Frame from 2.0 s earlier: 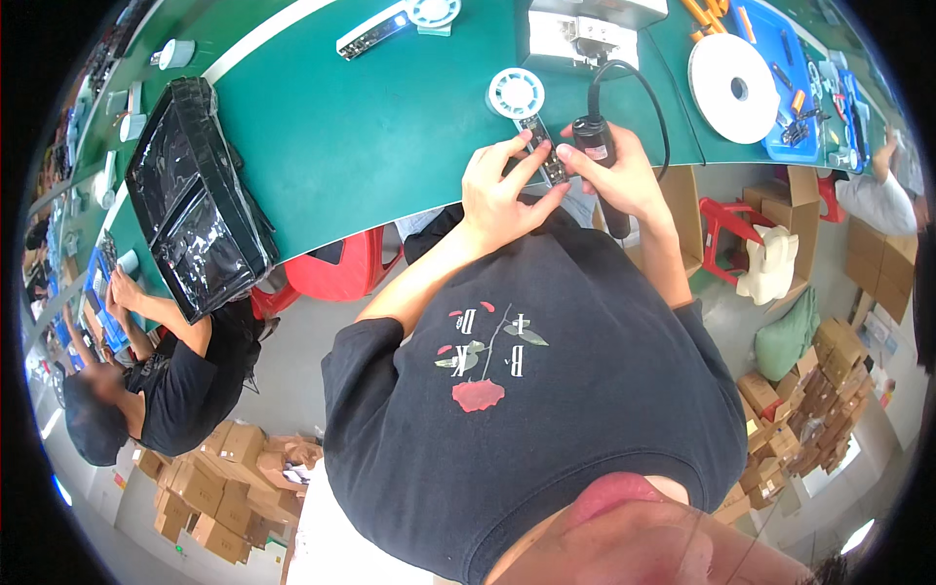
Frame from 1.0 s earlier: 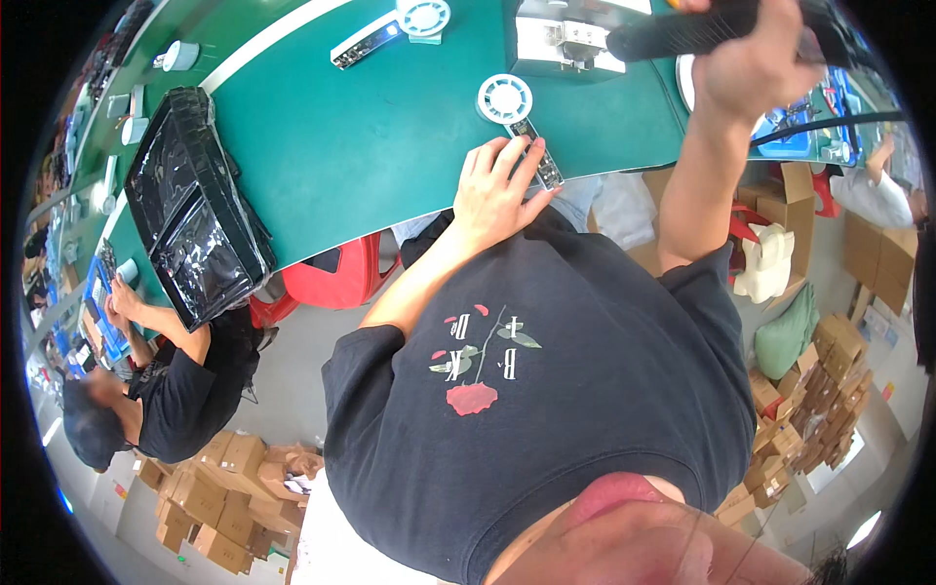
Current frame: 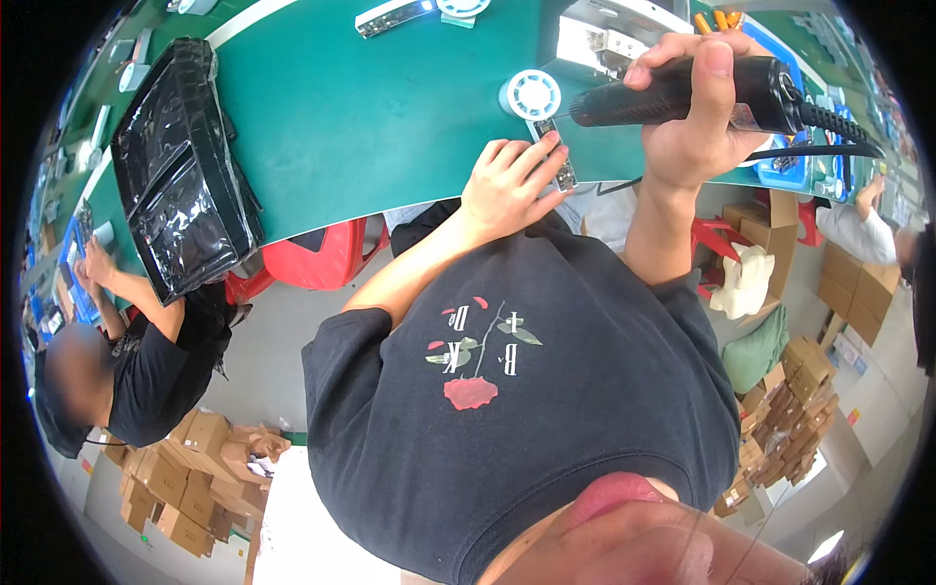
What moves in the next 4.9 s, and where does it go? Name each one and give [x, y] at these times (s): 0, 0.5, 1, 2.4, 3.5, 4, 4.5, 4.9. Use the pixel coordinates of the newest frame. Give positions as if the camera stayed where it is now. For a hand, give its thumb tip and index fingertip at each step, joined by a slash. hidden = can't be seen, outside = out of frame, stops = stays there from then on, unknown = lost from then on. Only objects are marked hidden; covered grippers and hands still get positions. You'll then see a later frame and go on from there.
black corded electric screwdriver: [690, 94] [684, 102] [685, 106] [684, 129] [744, 92] [715, 65] [742, 48] [706, 163]
light blue handheld fan with open handle: [543, 123] [543, 124] [542, 124] [543, 124] [522, 92] stops
left hand: [561, 188]/[563, 150] [561, 189]/[562, 151] [561, 189]/[562, 151] [561, 190]/[564, 150] [546, 161]/[552, 125] [555, 154]/[554, 115] [555, 156]/[563, 125] [556, 157]/[565, 127]
right hand: [718, 51]/[704, 41] [714, 59]/[706, 46] [708, 70]/[707, 48] [665, 126]/[687, 69] [785, 49]/[798, 29] [706, 12]/[722, 11] outside [717, 111]/[748, 106]

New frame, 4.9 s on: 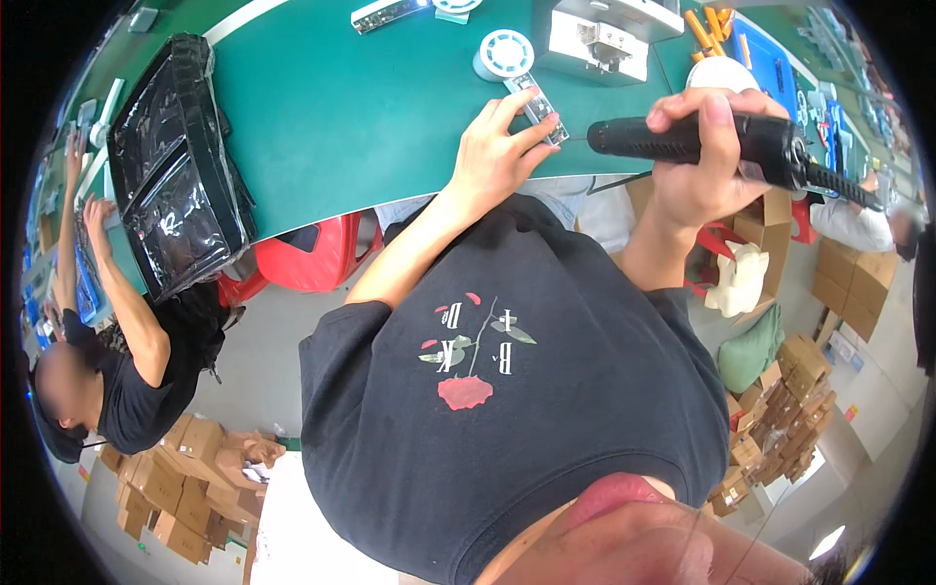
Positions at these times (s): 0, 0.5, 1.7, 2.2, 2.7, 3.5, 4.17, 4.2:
black corded electric screwdriver: [699, 143] [676, 150] [683, 159] [679, 163] [678, 168] [666, 162] [718, 37] [715, 33]
left hand: [549, 150]/[557, 120] [547, 148]/[557, 119] [556, 158]/[557, 139] [549, 155]/[546, 144] [551, 154]/[546, 140] [544, 148]/[551, 132] stops
right hand: [708, 91]/[738, 87] [665, 102]/[714, 98] [702, 120]/[736, 109] [687, 128]/[725, 115] [683, 130]/[722, 117] [630, 129]/[694, 115] outside outside

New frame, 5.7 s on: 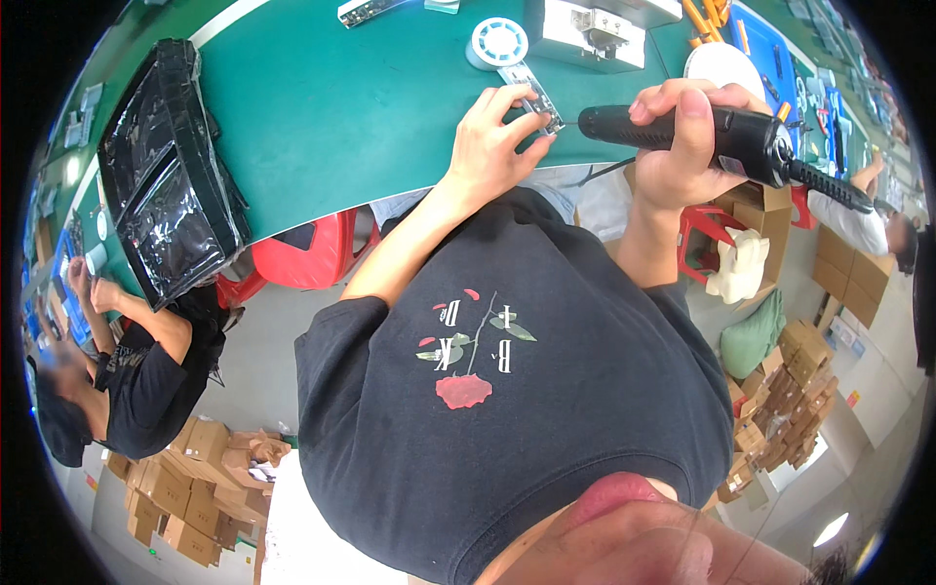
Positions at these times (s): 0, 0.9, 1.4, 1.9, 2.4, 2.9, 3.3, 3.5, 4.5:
black corded electric screwdriver: [687, 135] [683, 150] [704, 80] [734, 18] [676, 23] outside [632, 15] [630, 17] [641, 46]
left hand: [545, 139]/[546, 119] [546, 139]/[545, 119] [545, 132]/[549, 113] [555, 137]/[562, 99] stops
right hand: [679, 86]/[717, 90] [640, 156]/[692, 110] [712, 67]/[711, 15] unknown

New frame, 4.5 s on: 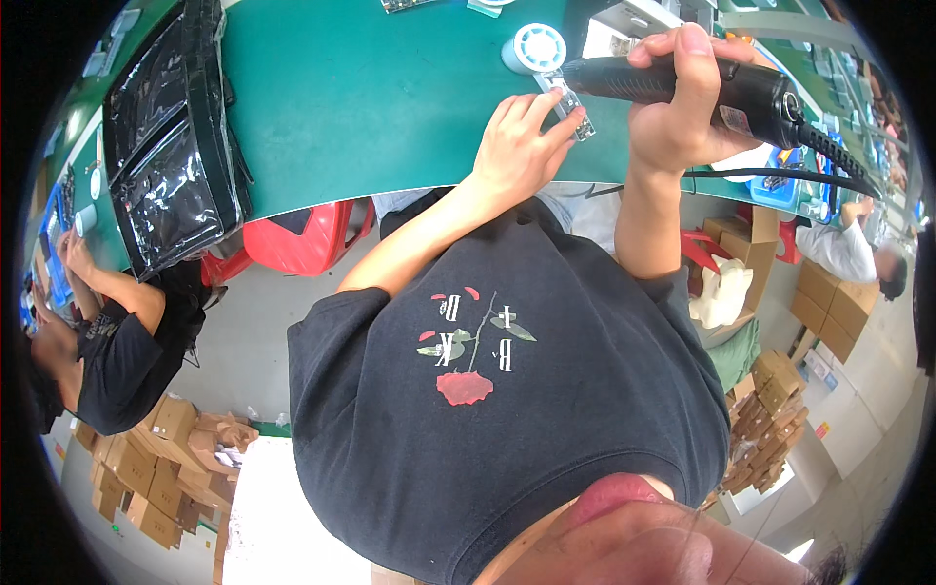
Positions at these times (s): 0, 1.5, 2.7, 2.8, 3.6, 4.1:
black corded electric screwdriver: [684, 88] [651, 179] [642, 178] [643, 178] [642, 174] [710, 194]
light blue handheld fan with open handle: hidden outside outside outside outside [526, 96]
left hand: [566, 142]/[582, 115] [581, 115]/[558, 90] outside outside outside [530, 103]/[499, 114]
right hand: [692, 31]/[725, 43] [644, 137]/[647, 138] [638, 132]/[637, 137] [640, 133]/[639, 137] [642, 125]/[641, 132] [734, 160]/[729, 155]

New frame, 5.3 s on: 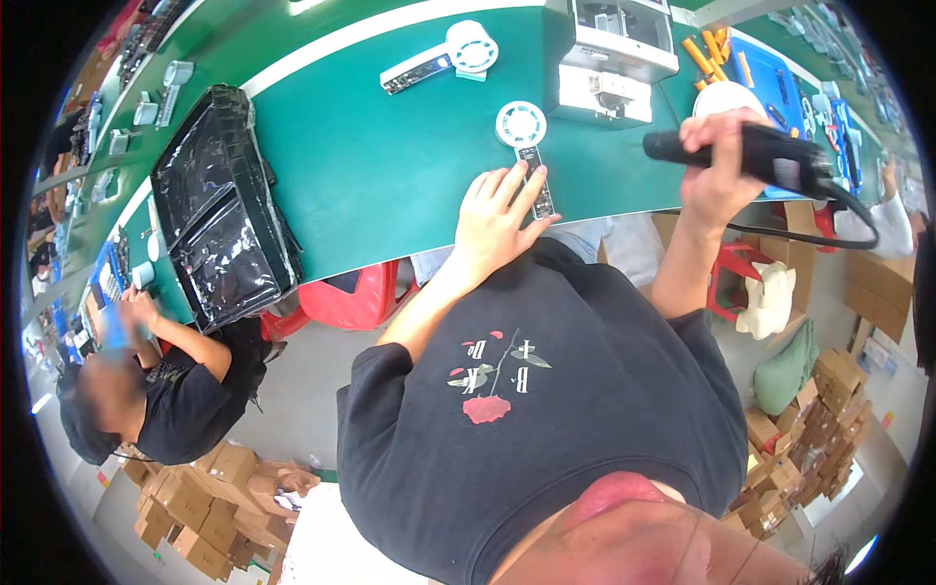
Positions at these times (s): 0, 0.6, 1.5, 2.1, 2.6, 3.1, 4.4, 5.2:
black corded electric screwdriver: [734, 151] [712, 84] [631, 105] [661, 102] [744, 83] [693, 96] [671, 182] [720, 139]
left hand: [550, 217]/[544, 170] [552, 217]/[544, 168] [560, 213]/[546, 162] [548, 216]/[543, 165] [565, 189]/[552, 146] [568, 185]/[553, 141] stops
right hand: [717, 110]/[729, 109] [670, 41]/[690, 50] [564, 82]/[595, 65] [604, 82]/[628, 63] [719, 41]/[734, 47] [636, 70]/[660, 72] [594, 173]/[630, 150] [689, 112]/[712, 92]

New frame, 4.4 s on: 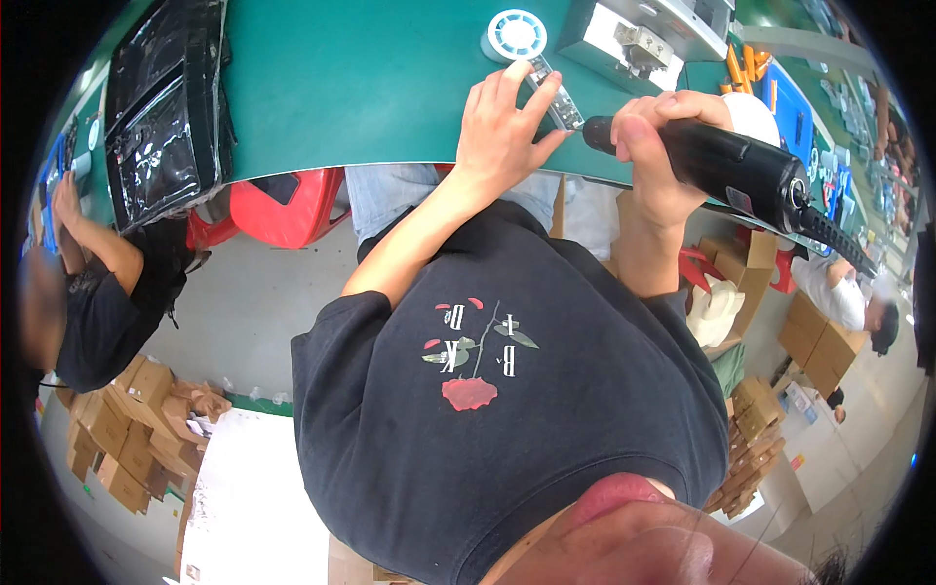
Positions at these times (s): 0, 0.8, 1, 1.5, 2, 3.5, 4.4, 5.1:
black corded electric screwdriver: [699, 161] [768, 141] [785, 69] [737, 157] [729, 142] [792, 110] [684, 31] [654, 32]
left hand: [559, 132]/[559, 81] [557, 131]/[560, 79] [556, 133]/[559, 79] [555, 136]/[567, 94] [554, 136]/[565, 93] [551, 133]/[566, 98] [555, 137]/[569, 106] [556, 136]/[565, 108]
right hand: [612, 119]/[663, 109] [746, 99]/[775, 92] [768, 22]/[784, 37] [702, 98]/[736, 102] [683, 85]/[718, 93] [782, 51]/[807, 69] outside [554, 0]/outside

